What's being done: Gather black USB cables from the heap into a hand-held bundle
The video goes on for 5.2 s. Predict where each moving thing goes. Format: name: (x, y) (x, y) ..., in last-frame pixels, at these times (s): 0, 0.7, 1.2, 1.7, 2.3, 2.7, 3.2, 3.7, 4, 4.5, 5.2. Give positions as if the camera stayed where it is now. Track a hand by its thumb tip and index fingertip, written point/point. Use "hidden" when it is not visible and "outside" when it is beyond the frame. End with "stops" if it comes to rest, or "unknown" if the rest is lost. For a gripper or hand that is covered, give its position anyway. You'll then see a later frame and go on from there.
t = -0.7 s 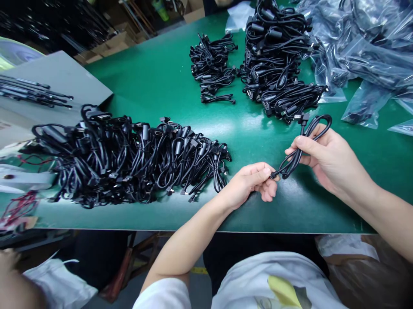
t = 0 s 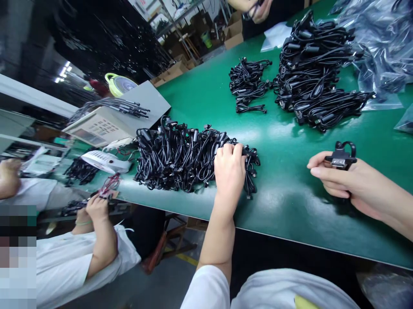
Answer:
bundle of black USB cables: (342, 169) (332, 182) (324, 187) (327, 189) (328, 191) (332, 187) (338, 171) (364, 158) (369, 157) (353, 164) (324, 185)
coiled black USB cable: hidden (306, 179) (302, 184) (301, 184) (301, 183) (306, 180) (322, 176) (341, 163) (344, 163) hidden hidden
left hand: (243, 155)/(243, 149) (291, 167)/(286, 153) (289, 167)/(286, 168) (292, 170)/(293, 168) (294, 173)/(284, 162) (282, 165)/(284, 153) (302, 182)/(297, 164) (325, 203)/(311, 196) (323, 202)/(310, 198) (262, 169)/(254, 161) (280, 186)/(271, 154)
right hand: (309, 168)/(310, 168) (303, 182)/(304, 202) (296, 187)/(306, 207) (298, 191)/(308, 208) (298, 187)/(296, 202) (300, 179)/(294, 184) (315, 158)/(312, 162) (342, 139)/(336, 143) (343, 140)/(335, 140) (329, 162)/(331, 160) (297, 188)/(295, 185)

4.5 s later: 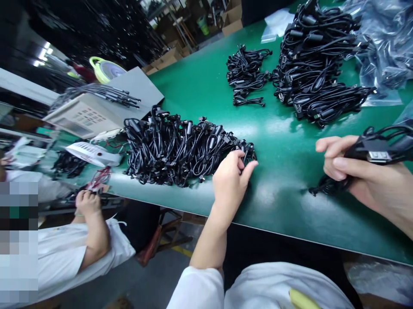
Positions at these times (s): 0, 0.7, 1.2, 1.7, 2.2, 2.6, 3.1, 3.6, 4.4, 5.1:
bundle of black USB cables: (354, 160) (322, 181) (320, 179) (314, 185) (317, 186) (315, 188) (350, 158) (346, 155) stops
coiled black USB cable: hidden (271, 171) (293, 162) (287, 168) (291, 179) (291, 188) (331, 163) (329, 163) (328, 162) (330, 165)
left hand: (259, 164)/(251, 156) (278, 182)/(269, 148) (284, 168)/(274, 154) (283, 164)/(274, 159) (285, 166)/(271, 154) (291, 172)/(279, 161) (315, 204)/(307, 189) (310, 193)/(298, 189) (311, 196)/(298, 190) (311, 197)/(299, 191)
right hand: (329, 157)/(331, 155) (295, 184)/(293, 180) (291, 187)/(304, 186) (288, 194)/(300, 191) (289, 192)/(298, 194) (289, 186)/(294, 191) (325, 144)/(328, 148) (330, 143)/(331, 138) (329, 142)/(323, 139) (327, 150)/(321, 140)

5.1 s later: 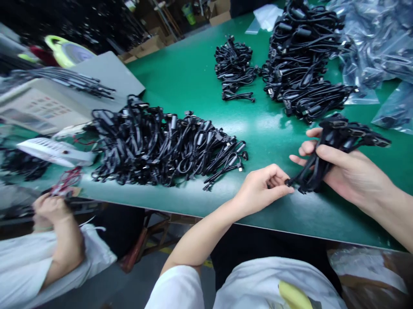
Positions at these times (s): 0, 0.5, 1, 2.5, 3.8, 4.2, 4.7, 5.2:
bundle of black USB cables: (329, 150) (317, 162) (325, 160) (305, 179) (336, 153) (333, 154) (315, 161) (311, 168)
coiled black USB cable: (317, 160) (307, 167) (313, 166) hidden hidden hidden hidden hidden
coiled black USB cable: hidden hidden hidden (280, 171) (312, 156) (310, 157) hidden hidden
coiled black USB cable: hidden hidden hidden hidden hidden hidden (233, 151) (259, 168)
left hand: (299, 191)/(287, 186) (239, 175)/(238, 164) (225, 172)/(227, 160) (268, 160)/(267, 149) (309, 191)/(302, 196) (308, 190)/(300, 196) (237, 162)/(235, 149) (272, 158)/(257, 162)
right hand: (315, 145)/(309, 135) (298, 162)/(292, 157) (303, 158)/(298, 153) (284, 179)/(283, 178) (306, 150)/(316, 151) (304, 151)/(311, 153) (296, 159)/(292, 155) (292, 168)/(282, 160)

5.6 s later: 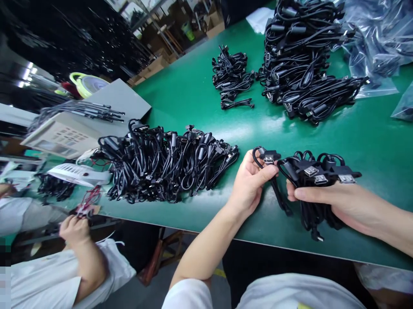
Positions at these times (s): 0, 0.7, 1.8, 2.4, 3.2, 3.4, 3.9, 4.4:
bundle of black USB cables: (315, 187) (310, 195) (316, 194) (321, 198) (344, 156) (340, 162) (328, 169) (326, 169)
coiled black USB cable: (274, 179) (277, 184) (278, 179) (288, 186) (322, 146) (314, 151) (295, 157) (292, 165)
left hand: (280, 165)/(265, 159) (258, 159)/(266, 165) (260, 164)/(257, 153) (264, 167)/(270, 149) (308, 201)/(308, 185) (316, 208)/(308, 192) (295, 179)/(293, 185) (305, 191)/(305, 190)
right hand: (292, 190)/(289, 186) (288, 200)/(291, 203) (293, 200)/(290, 189) (297, 192)/(291, 192) (320, 154)/(314, 149) (314, 159)/(308, 153) (306, 168)/(297, 159) (308, 170)/(300, 163)

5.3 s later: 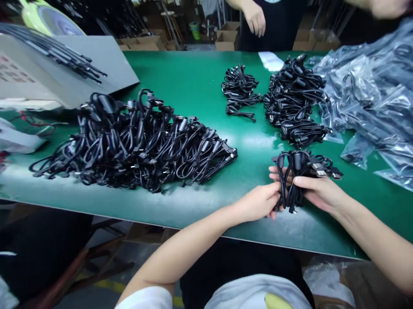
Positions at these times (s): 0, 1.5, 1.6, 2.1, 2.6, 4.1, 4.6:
coiled black USB cable: hidden hidden hidden hidden (253, 145) (274, 177) (274, 177)
left hand: (281, 197)/(284, 202) (294, 197)/(298, 184) (293, 194)/(297, 182) (292, 194)/(295, 182) (253, 146)/(270, 145) (263, 160)/(265, 162) (264, 164)/(267, 160)
right hand: (291, 179)/(280, 169) (167, 93)/(157, 81) (102, 135)/(49, 107) (164, 128)/(161, 130) (266, 159)/(248, 147) (271, 188)/(268, 190) (272, 188)/(268, 191)

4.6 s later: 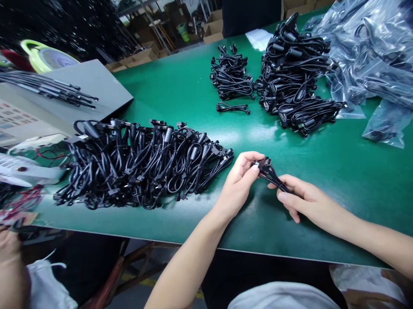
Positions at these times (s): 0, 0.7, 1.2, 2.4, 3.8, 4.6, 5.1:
coiled black USB cable: (275, 178) (279, 190) (289, 205) (313, 161) (313, 191) (309, 199) (311, 201)
coiled black USB cable: hidden hidden hidden hidden (266, 184) (276, 180) (290, 190)
left hand: (259, 164)/(263, 158) (265, 166)/(271, 164) (274, 172)/(278, 169) (293, 197)/(291, 183) (266, 181)/(259, 158) (267, 167)/(262, 151) (282, 177)/(288, 165)
right hand: (274, 191)/(272, 193) (272, 200)/(272, 204) (274, 192)/(273, 196) (312, 149)/(317, 152) (280, 191)/(267, 185) (281, 192)/(279, 197) (277, 189)/(289, 204)

